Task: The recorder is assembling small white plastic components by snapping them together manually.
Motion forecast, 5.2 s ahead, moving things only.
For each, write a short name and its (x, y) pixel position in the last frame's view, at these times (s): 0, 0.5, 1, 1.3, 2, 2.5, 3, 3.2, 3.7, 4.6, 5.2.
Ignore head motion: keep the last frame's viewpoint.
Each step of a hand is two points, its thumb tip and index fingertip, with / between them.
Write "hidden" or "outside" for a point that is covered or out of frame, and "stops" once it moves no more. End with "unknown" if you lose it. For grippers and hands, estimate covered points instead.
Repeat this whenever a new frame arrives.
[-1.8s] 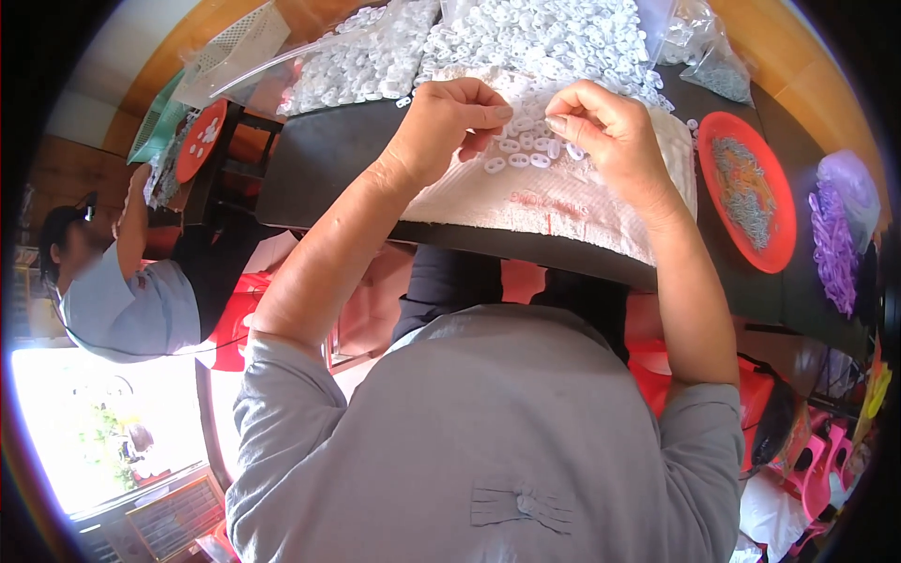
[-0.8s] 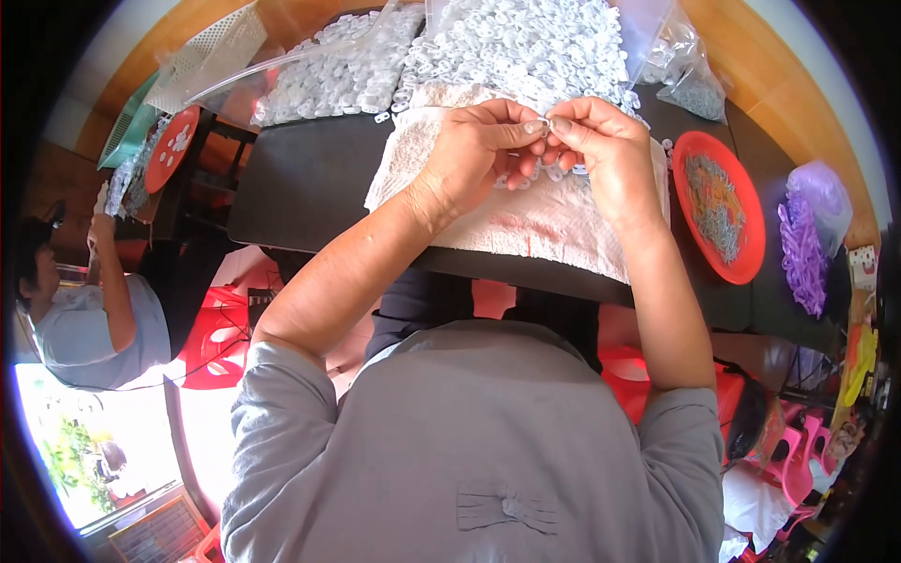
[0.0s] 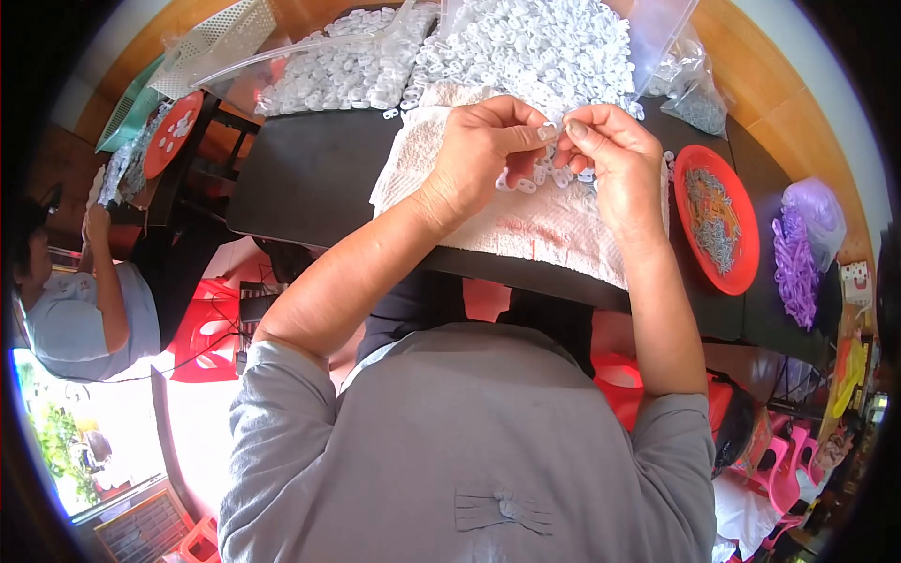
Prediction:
small white plastic piece: (553, 125) (562, 133) (550, 127) (552, 130) (554, 129) (552, 129) (542, 134) (548, 134) (542, 136) stops
left hand: (547, 131)/(544, 137) (559, 146)/(557, 135) (548, 131)/(538, 134) (549, 133)/(543, 139) (546, 127)/(544, 133) (548, 131)/(542, 137) (544, 135)/(539, 141) stops
right hand: (573, 126)/(565, 123) (572, 125)/(561, 124) (567, 127)/(562, 123) (572, 126)/(565, 120) (569, 129)/(564, 123) (563, 132)/(560, 129) (554, 140)/(552, 137) (560, 136)/(555, 132) (557, 138)/(556, 135) (556, 128)/(556, 126) (551, 137)/(548, 140)

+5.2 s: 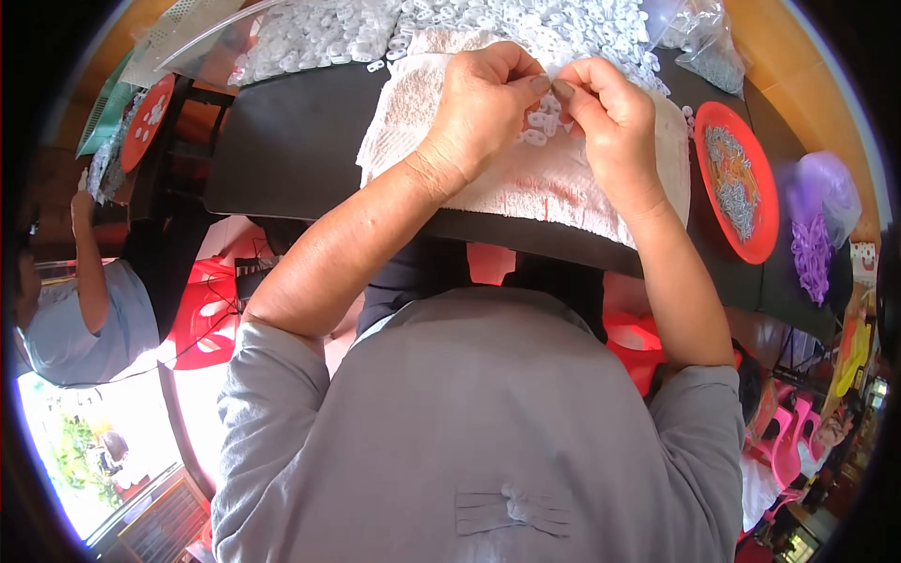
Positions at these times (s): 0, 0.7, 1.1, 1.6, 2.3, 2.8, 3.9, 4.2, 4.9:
small white plastic piece: (546, 80) (546, 80) (545, 86) (515, 45) (523, 49) (528, 53) (540, 60) (550, 69) (550, 73)
small white plastic cover: hidden hidden hidden hidden hidden hidden (565, 66) (561, 68) (588, 58)
left hand: (547, 82)/(544, 88) (544, 81)/(540, 91) (543, 88)/(540, 94) (522, 46)/(517, 52) (525, 50)/(520, 57) (531, 56)/(528, 65) (534, 62)/(532, 73) (544, 70)/(542, 82) (547, 71)/(541, 84)
right hand: (563, 86)/(559, 89) (560, 85)/(554, 91) (557, 87)/(553, 95) (575, 69)/(572, 66) (563, 136)/(556, 127) (583, 151)/(577, 137) (577, 71)/(568, 67) (569, 75)/(564, 76) (591, 66)/(580, 49)

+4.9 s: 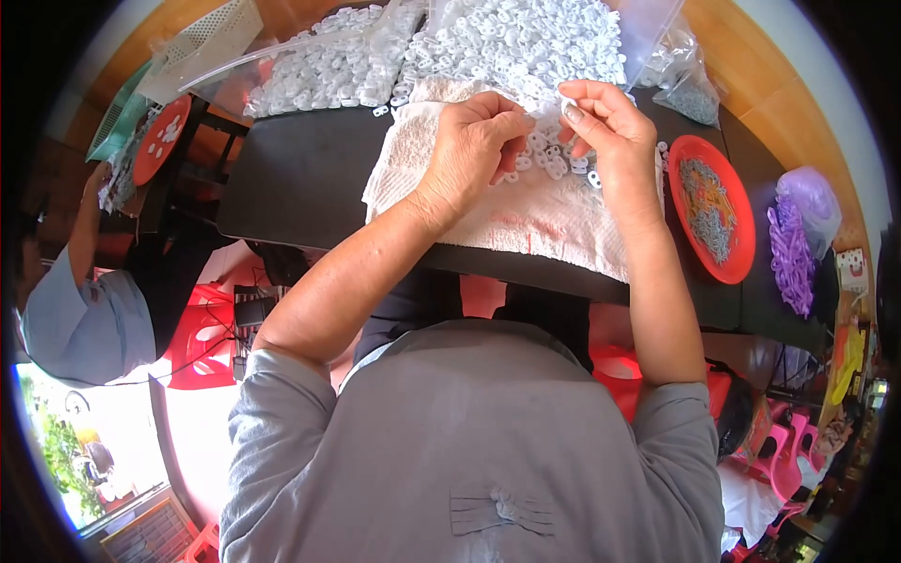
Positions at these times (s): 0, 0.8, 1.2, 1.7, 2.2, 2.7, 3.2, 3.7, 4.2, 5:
small white plastic piece: (532, 118) (540, 116) (542, 122) (542, 121) (547, 117) (558, 135) (568, 152) (578, 170) hidden hidden
small white plastic cover: (566, 103) (544, 114) (547, 118) (547, 118) (549, 116) (559, 134) (570, 152) (579, 170) hidden hidden
left hand: (529, 117)/(525, 129) (534, 119)/(533, 127) (538, 126)/(532, 135) (535, 125)/(532, 134) (529, 106)/(527, 124) (524, 105)/(516, 119) (532, 111)/(526, 119) (570, 189)/(580, 164) (441, 2)/outside (536, 153)/(540, 145)
right hand: (568, 110)/(559, 95) (555, 116)/(545, 113) (556, 114)/(548, 121) (554, 112)/(546, 123) (557, 113)/(556, 125) (545, 196)/(547, 187) (549, 194)/(549, 190) (587, 166)/(577, 179) (610, 156)/(610, 161) (594, 180)/(588, 178)

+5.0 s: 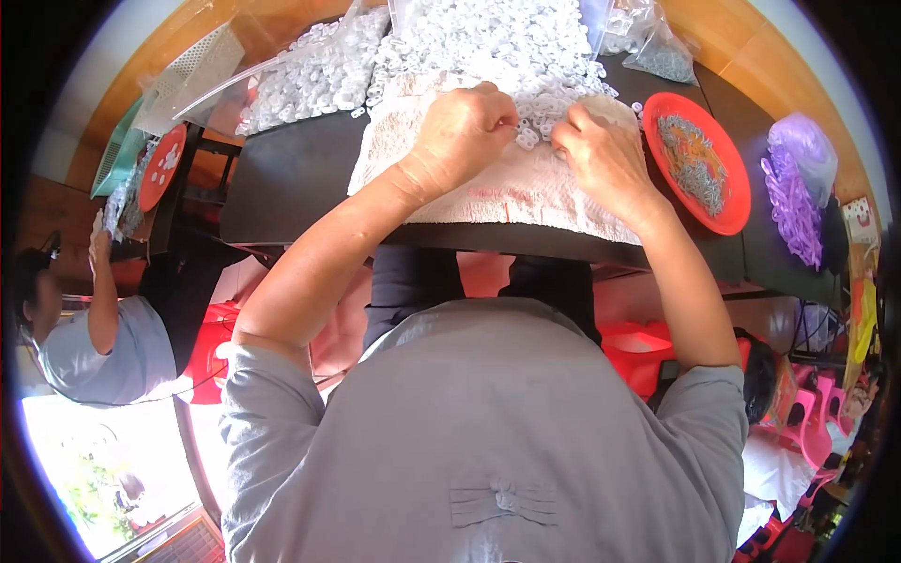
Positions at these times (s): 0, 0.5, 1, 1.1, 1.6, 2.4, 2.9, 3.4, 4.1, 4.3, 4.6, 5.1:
small white plastic piece: hidden hidden hidden hidden hidden hidden hidden (483, 89) (498, 96) (499, 95) (502, 90) (503, 99)
tiny metal spring: hidden hidden (549, 116) (533, 109) (488, 84) (512, 75) (528, 64) (517, 82) (501, 85) stops
left hand: (507, 127)/(510, 119) (497, 122)/(500, 111) (541, 115)/(537, 129) (524, 103)/(524, 115) (472, 78)/(481, 91) (456, 121)/(467, 97) (496, 121)/(493, 111) (481, 90)/(481, 93) (499, 91)/(494, 91) (499, 93)/(496, 95) (507, 103)/(502, 86) (501, 107)/(493, 95)
right hand: (571, 146)/(565, 146) (574, 151)/(567, 148) (564, 119)/(567, 114) (549, 107)/(553, 101) (498, 86)/(499, 78) (521, 81)/(525, 78) (535, 69)/(535, 68) (522, 84)/(521, 87) (509, 85)/(503, 85) (510, 83)/(508, 81) (516, 81)/(513, 77) (513, 84)/(506, 84)

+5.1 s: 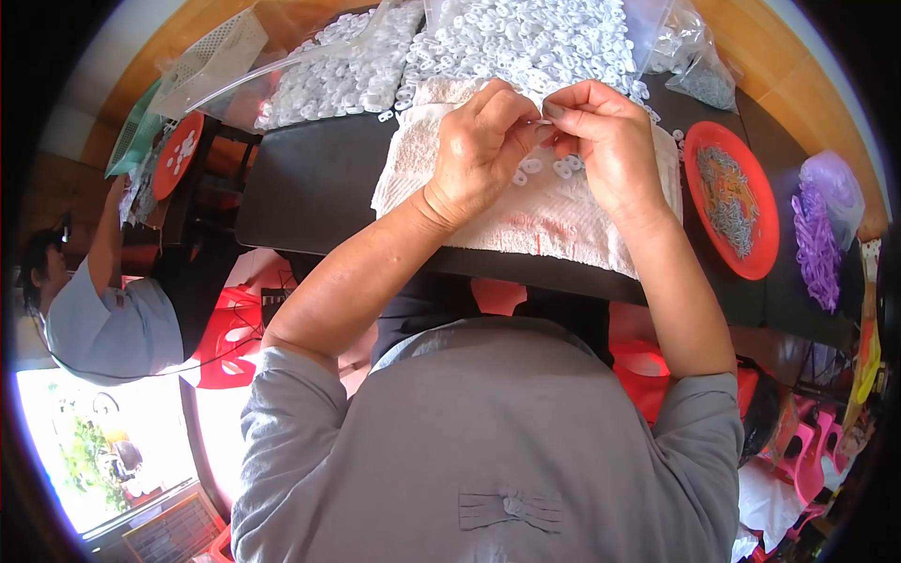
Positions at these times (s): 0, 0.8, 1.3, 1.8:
small white plastic piece: (543, 121) (528, 108) stops
left hand: (540, 129)/(534, 116) (528, 109)/(524, 117) stops
right hand: (556, 106)/(548, 104) (551, 111)/(548, 112) (555, 117)/(552, 115) (537, 115)/(534, 118)

